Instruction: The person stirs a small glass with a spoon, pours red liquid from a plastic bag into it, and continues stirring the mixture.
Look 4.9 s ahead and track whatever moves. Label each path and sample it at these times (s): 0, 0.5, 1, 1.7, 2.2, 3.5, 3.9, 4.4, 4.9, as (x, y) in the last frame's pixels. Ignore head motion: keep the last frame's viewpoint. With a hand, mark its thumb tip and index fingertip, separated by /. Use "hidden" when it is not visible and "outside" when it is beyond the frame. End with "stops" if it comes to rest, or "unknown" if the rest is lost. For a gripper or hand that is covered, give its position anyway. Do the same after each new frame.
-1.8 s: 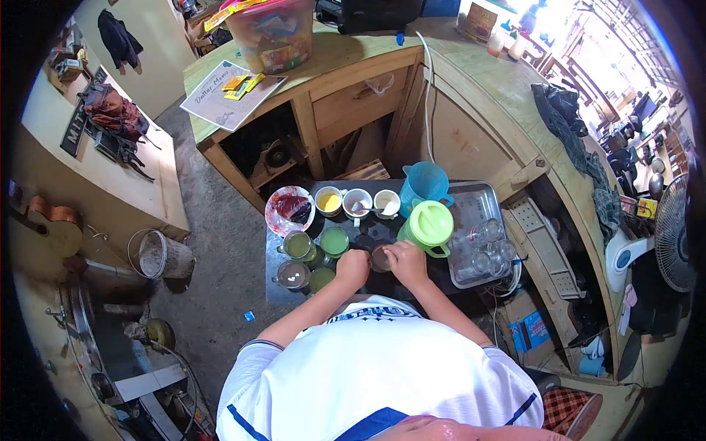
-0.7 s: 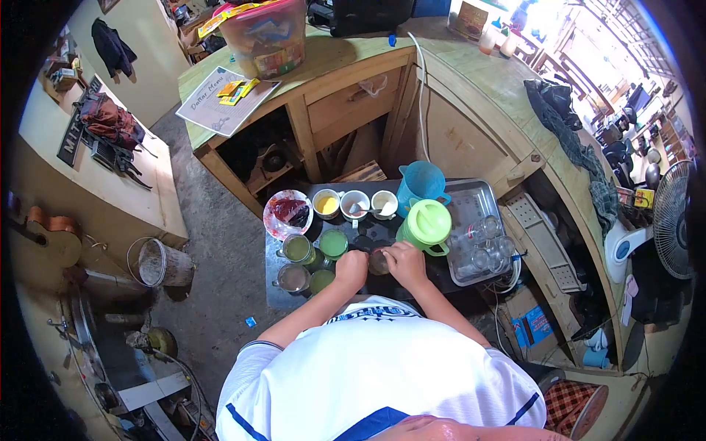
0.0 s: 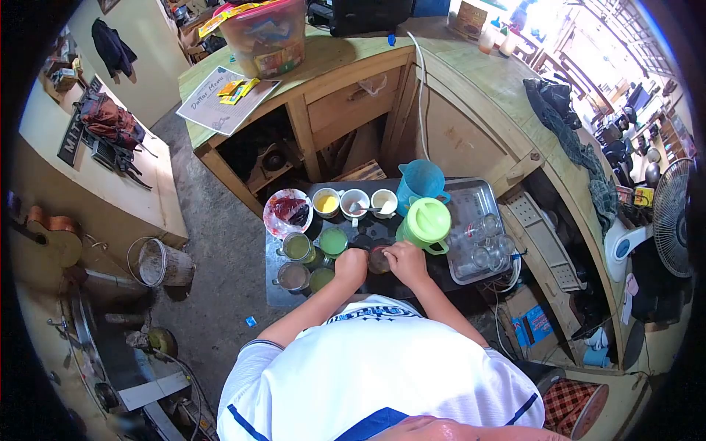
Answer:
plastic bag of red liquid: (287, 208) (287, 208) (287, 208) (287, 208) (287, 208) (295, 205) (285, 203) (264, 206) (296, 230)
left hand: (361, 260)/(361, 262) (360, 260)/(361, 262) (362, 260)/(364, 259) (362, 260)/(364, 258) (362, 260)/(364, 260) (294, 210)/(289, 206) (280, 201)/(277, 200) (250, 201)/(251, 196) (279, 219)/(290, 216)

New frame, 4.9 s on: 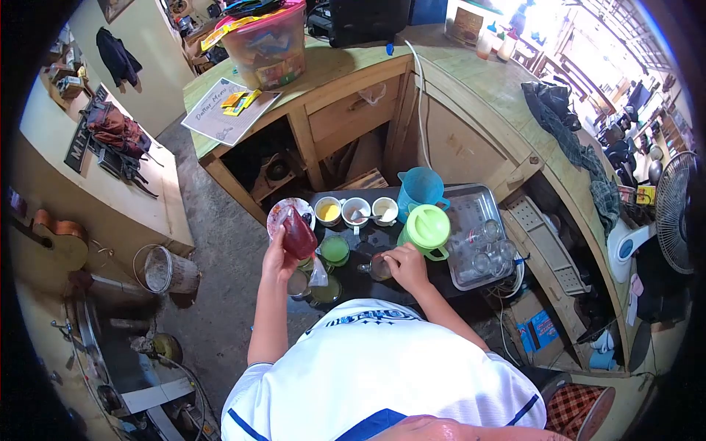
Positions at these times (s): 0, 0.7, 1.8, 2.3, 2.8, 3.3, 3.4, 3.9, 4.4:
metal spoon: (383, 258) (384, 258) (383, 258) (401, 266) (406, 252) (413, 257) (414, 258) (419, 257) (424, 255)
plastic bag of red liquid: (298, 237) (321, 249) (321, 249) (323, 247) (347, 258) (357, 265) (358, 266) (356, 262) (361, 257)
left hand: (281, 226)/(292, 224) (303, 230)/(320, 230) (311, 232)/(317, 231) (321, 233)/(324, 228) (358, 254)/(346, 238) (371, 268)/(360, 249) (373, 268)/(362, 249) (368, 259)/(356, 247) (373, 256)/(363, 242)
right hand: (386, 259)/(387, 258) (387, 260)/(387, 259) (387, 260)/(387, 258) (418, 271)/(417, 268) (454, 253)/(450, 248) stops

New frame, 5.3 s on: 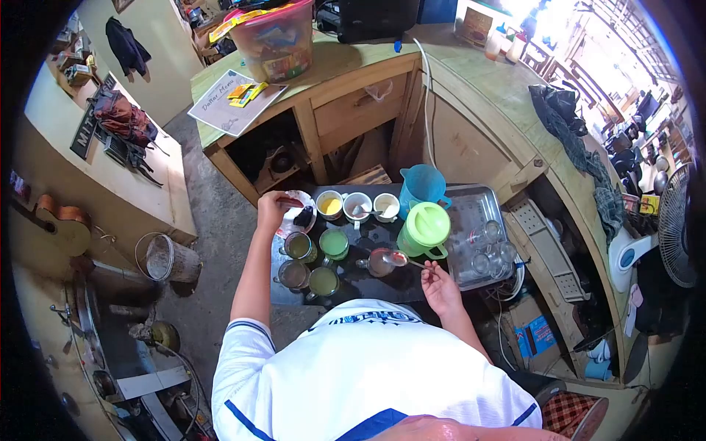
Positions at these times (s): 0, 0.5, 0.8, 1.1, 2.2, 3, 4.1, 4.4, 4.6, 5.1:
metal spoon: (408, 261) (424, 281) (416, 268) (405, 274) (401, 269) (400, 269) (399, 264) (400, 263) (401, 274) (380, 262)
left hand: (285, 206)/(285, 195) (352, 268)/(354, 250) (362, 271)/(362, 255) (360, 264)/(359, 265) (374, 286)/(368, 282) (369, 283)/(369, 269) (373, 266)/(354, 261) (369, 257)/(374, 262) (363, 251)/(361, 258) (353, 250)/(359, 256)
right hand: (437, 265)/(433, 262) (419, 306)/(414, 292) (422, 284)/(417, 282) (420, 288)/(416, 284) (414, 284)/(411, 280) (413, 283)/(409, 281) (410, 279)/(408, 279) (410, 279)/(407, 279) (413, 289)/(410, 288) (397, 268)/(397, 267)

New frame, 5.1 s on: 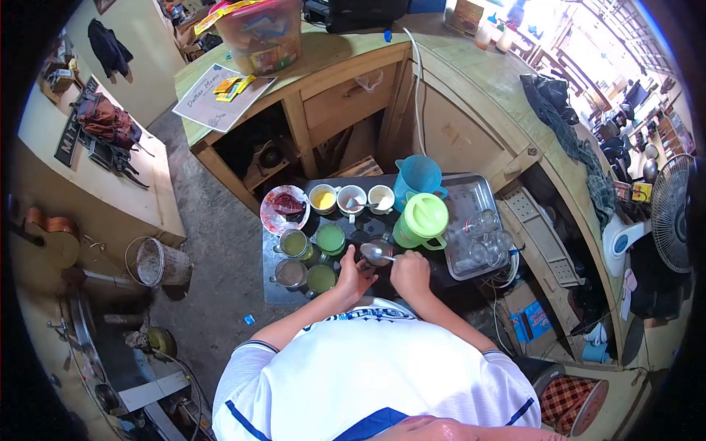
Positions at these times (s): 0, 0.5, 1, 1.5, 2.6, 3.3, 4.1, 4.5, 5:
metal spoon: (379, 256) (407, 264) (388, 234) (365, 214) (384, 258) (383, 266) (391, 262) (404, 256) (401, 263)
right hand: (397, 261)/(397, 261) (422, 273)/(422, 271) (396, 236)/(398, 240) (382, 223)/(383, 219) (397, 268)/(391, 261) (397, 274)/(391, 266) (407, 266)/(400, 261) (418, 266)/(414, 259) (414, 274)/(411, 269)

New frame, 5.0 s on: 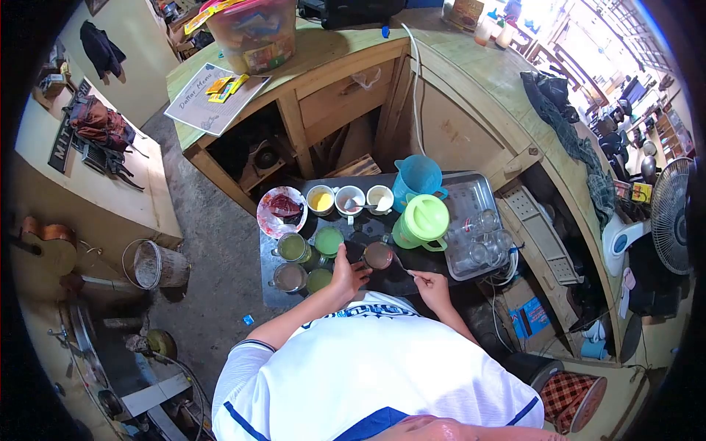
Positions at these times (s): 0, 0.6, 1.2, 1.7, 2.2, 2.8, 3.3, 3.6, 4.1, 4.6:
metal spoon: (402, 266) hidden hidden (406, 267) (399, 247) (386, 246) (373, 252) stops
right hand: (415, 277)/(411, 271) (385, 235)/(388, 231) (367, 245)/(369, 239) (427, 270)/(418, 266) (413, 253)/(409, 246) (389, 249)/(389, 237) (375, 258)/(376, 254) (377, 254)/(378, 252) stops

